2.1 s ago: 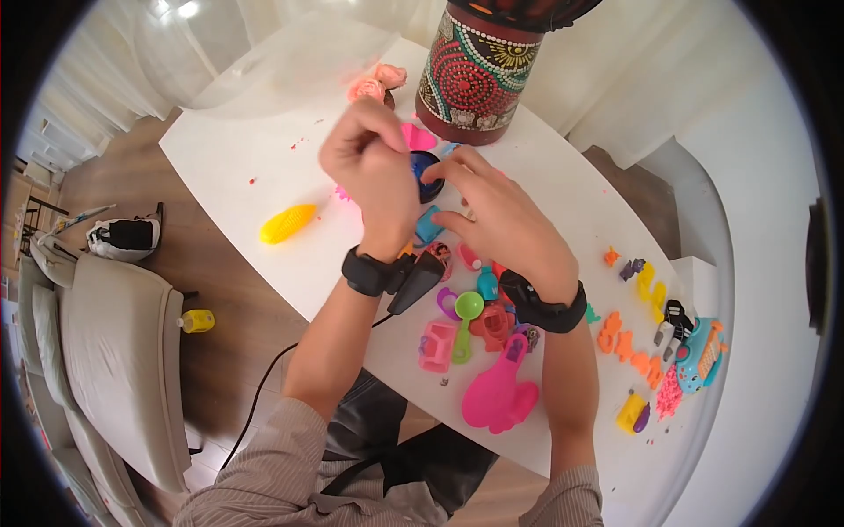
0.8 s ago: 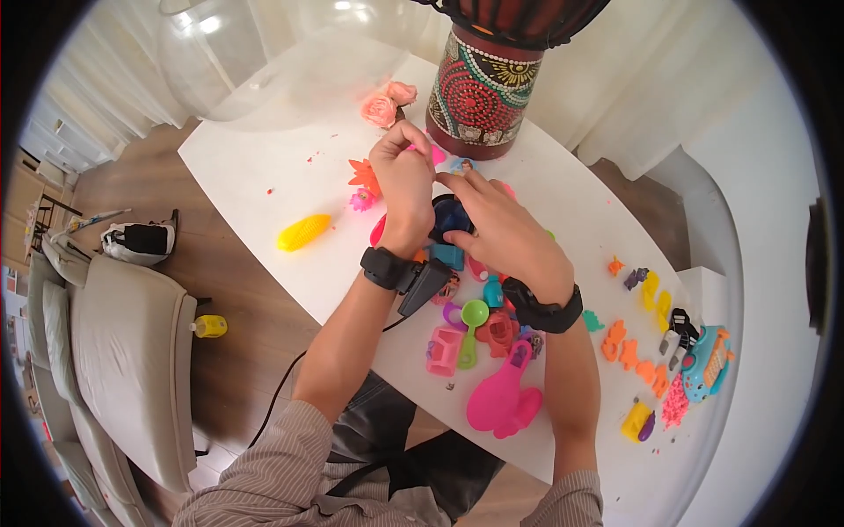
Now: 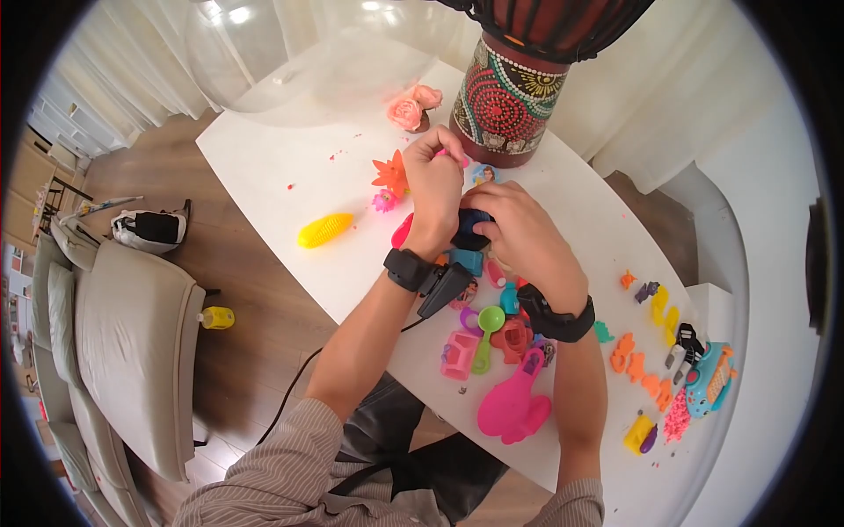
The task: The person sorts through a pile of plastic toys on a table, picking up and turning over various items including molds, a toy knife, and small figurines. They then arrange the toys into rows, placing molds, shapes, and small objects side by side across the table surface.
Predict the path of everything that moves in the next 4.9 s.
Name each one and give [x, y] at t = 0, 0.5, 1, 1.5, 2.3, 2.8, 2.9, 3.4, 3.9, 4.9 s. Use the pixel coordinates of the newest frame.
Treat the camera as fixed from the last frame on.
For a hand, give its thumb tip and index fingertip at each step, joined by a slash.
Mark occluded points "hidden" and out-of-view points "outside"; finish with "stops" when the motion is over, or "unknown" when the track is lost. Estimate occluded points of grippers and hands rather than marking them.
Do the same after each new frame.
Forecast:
hot pink toy cup: [401, 233] [401, 233] [401, 233] [401, 233] [401, 233] [411, 235] [414, 239] [407, 215] [407, 217] [399, 211]
light blue plastic toy: [467, 262] [467, 262] [467, 262] [467, 262] [466, 264] [464, 259] [466, 257] [466, 270] [465, 287] [465, 287]
light pink boxy toy: [459, 354] [459, 354] [459, 354] [459, 354] [459, 354] [459, 354] [459, 354] [459, 354] [462, 342] [470, 311]
left hand: [451, 163]/[458, 159] [450, 162]/[456, 158] [451, 163]/[457, 158] [449, 164]/[456, 157] [389, 148]/[393, 135] [431, 261]/[431, 230] [434, 260]/[434, 234] [426, 228]/[416, 213] [419, 233]/[412, 212] [405, 218]/[408, 205]
right hand: [478, 228]/[469, 207] [490, 231]/[479, 205] [491, 227]/[484, 194] [487, 235]/[474, 207] [477, 286]/[468, 256] [482, 258]/[477, 242] [480, 260]/[474, 238] [458, 321]/[447, 286] [457, 366]/[442, 326] [485, 343]/[471, 296]

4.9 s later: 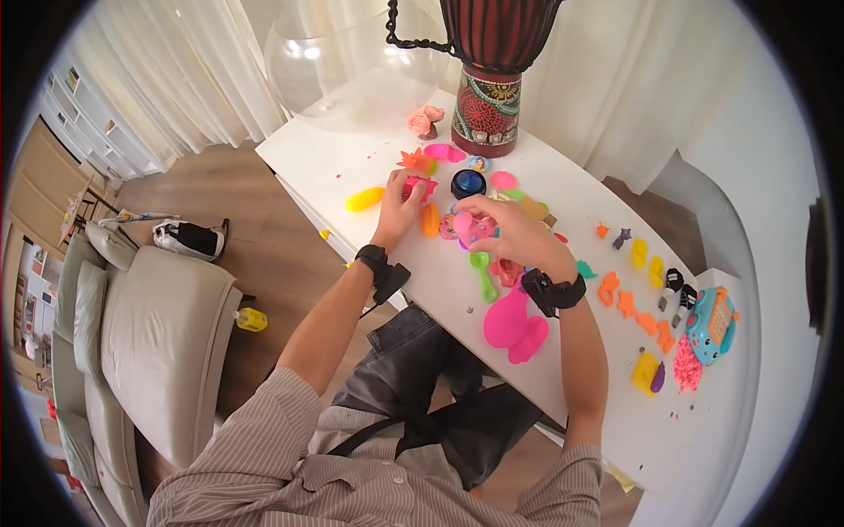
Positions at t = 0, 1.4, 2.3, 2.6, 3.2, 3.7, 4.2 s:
light pink boxy toy: [467, 229] [458, 245] stops
right hand: [478, 245]/[463, 209] [467, 258]/[452, 235] [469, 252]/[457, 237] [471, 251]/[458, 236] [466, 247]/[462, 233] [462, 249]/[464, 238] [459, 244]/[457, 234]

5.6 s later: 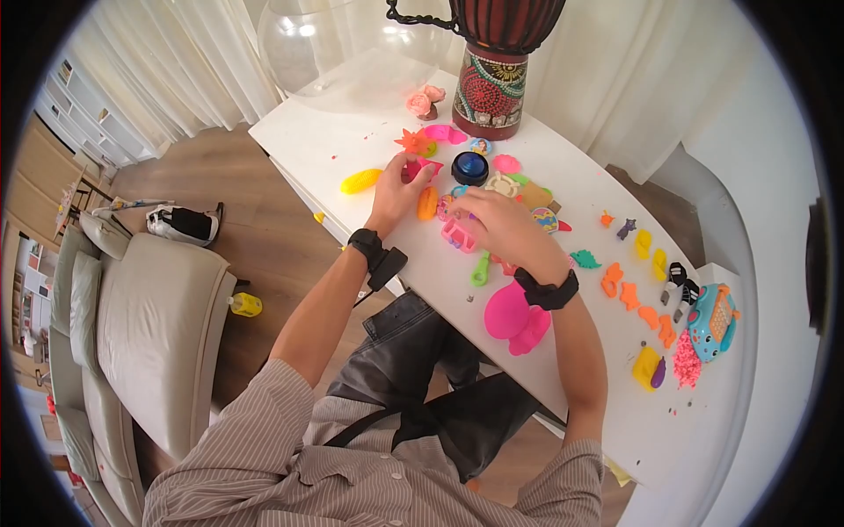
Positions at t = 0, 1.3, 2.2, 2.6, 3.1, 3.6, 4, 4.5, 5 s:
left hand: [431, 168]/[421, 163] [436, 177]/[433, 164] [403, 176]/[412, 167] [397, 181]/[403, 181] [400, 181]/[408, 182] [402, 179]/[409, 179] [404, 176]/[411, 176] [408, 176]/[415, 178] [398, 183]/[405, 181]
right hand: [472, 224]/[460, 212] [505, 229]/[501, 214] [612, 299]/[611, 293] [620, 299]/[618, 295] stops

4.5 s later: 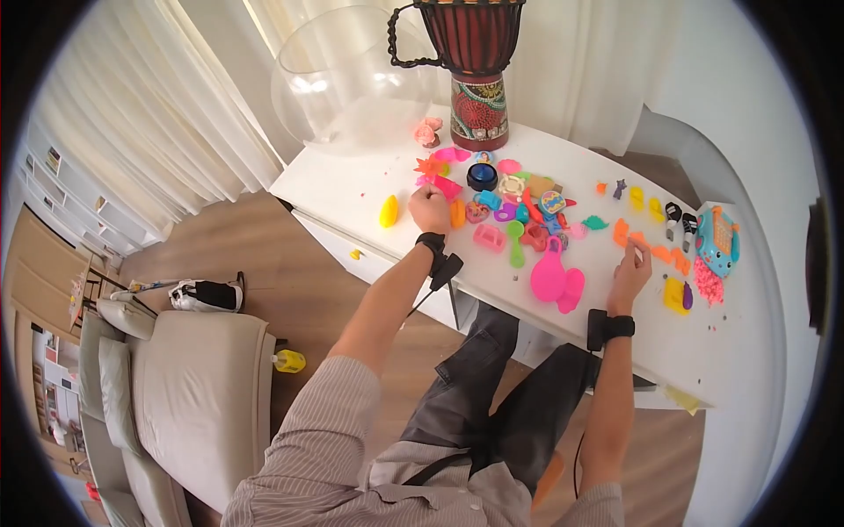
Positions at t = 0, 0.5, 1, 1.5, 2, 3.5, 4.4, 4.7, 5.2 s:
yellow toy corn: [389, 211] [389, 211] [394, 195] [386, 192] [391, 187] [392, 182] [392, 186] [393, 186] [401, 182]
left hand: [434, 195]/[440, 195] [429, 200]/[435, 197] [405, 199]/[385, 192] [400, 194]/[379, 198] [404, 184]/[384, 191] [402, 173]/[394, 183] [396, 177]/[386, 181] [402, 176]/[386, 180] [411, 174]/[392, 179]
right hand: [631, 241]/[629, 239] [632, 240]/[631, 238] [634, 243]/[632, 239] [630, 244]/[629, 240] [628, 245]/[627, 240] [624, 247]/[624, 245] [617, 252]/[618, 251] [615, 252]/[615, 251] [591, 244]/[597, 226]

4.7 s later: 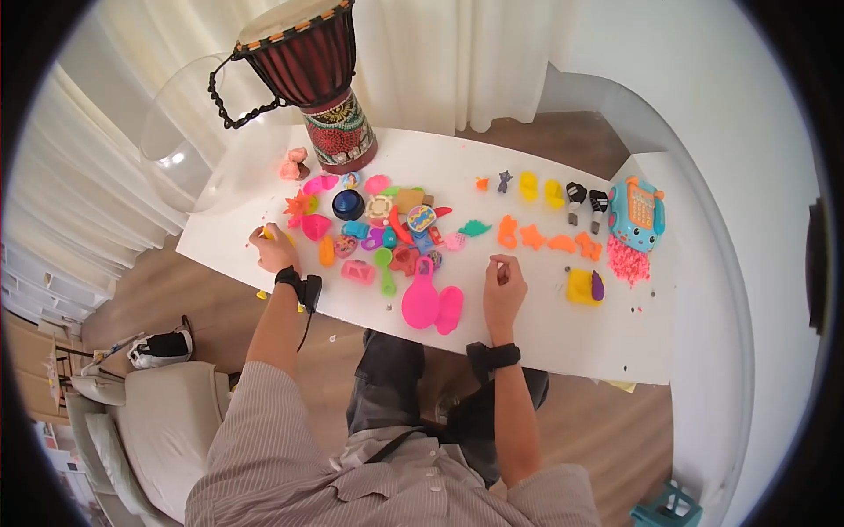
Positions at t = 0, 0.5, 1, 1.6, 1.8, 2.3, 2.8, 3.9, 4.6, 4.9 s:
small pale pink round mold: [454, 241] [454, 241] [452, 245] [464, 249] [464, 248] [473, 253] [489, 248] [462, 254] stops
left hand: [273, 224]/[263, 229] [280, 219]/[266, 227] [281, 220]/[268, 226] [283, 219]/[273, 226] stops
right hand: [494, 263]/[494, 261] [464, 259]/[469, 239] [454, 258]/[461, 240] [461, 257]/[464, 253] [463, 257]/[463, 254] [469, 258]/[466, 257] [480, 254]/[473, 240] [462, 264]/[461, 248] [446, 257]/[442, 236] [370, 249]/[364, 231]

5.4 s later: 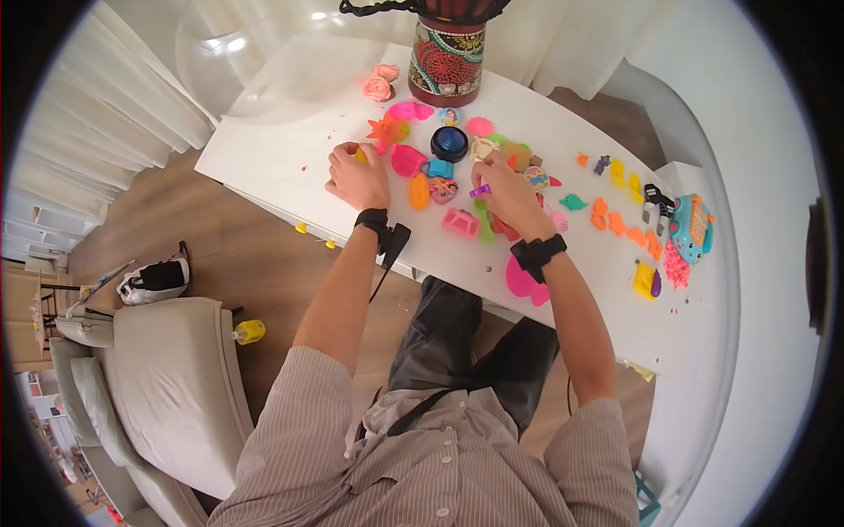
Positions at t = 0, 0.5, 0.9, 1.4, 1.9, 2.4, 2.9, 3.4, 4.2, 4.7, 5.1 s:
purple plastic mold: [480, 191] [517, 170] [590, 198] [582, 220] [563, 235] [564, 246] stops
teal dinosaur mold: [572, 202] [572, 202] [572, 202] [572, 202] [572, 202] [572, 202] [574, 206] [573, 212] [578, 217] [570, 224] [564, 216]
right hand: [485, 194]/[481, 182] [523, 166]/[517, 159] [613, 195]/[599, 192] [603, 210]/[596, 204] [582, 223]/[576, 217] [586, 223]/[582, 213] [574, 220]/[578, 201] [574, 225]/[579, 209] [580, 228]/[586, 214] [575, 233]/[580, 210] [560, 230]/[565, 208]

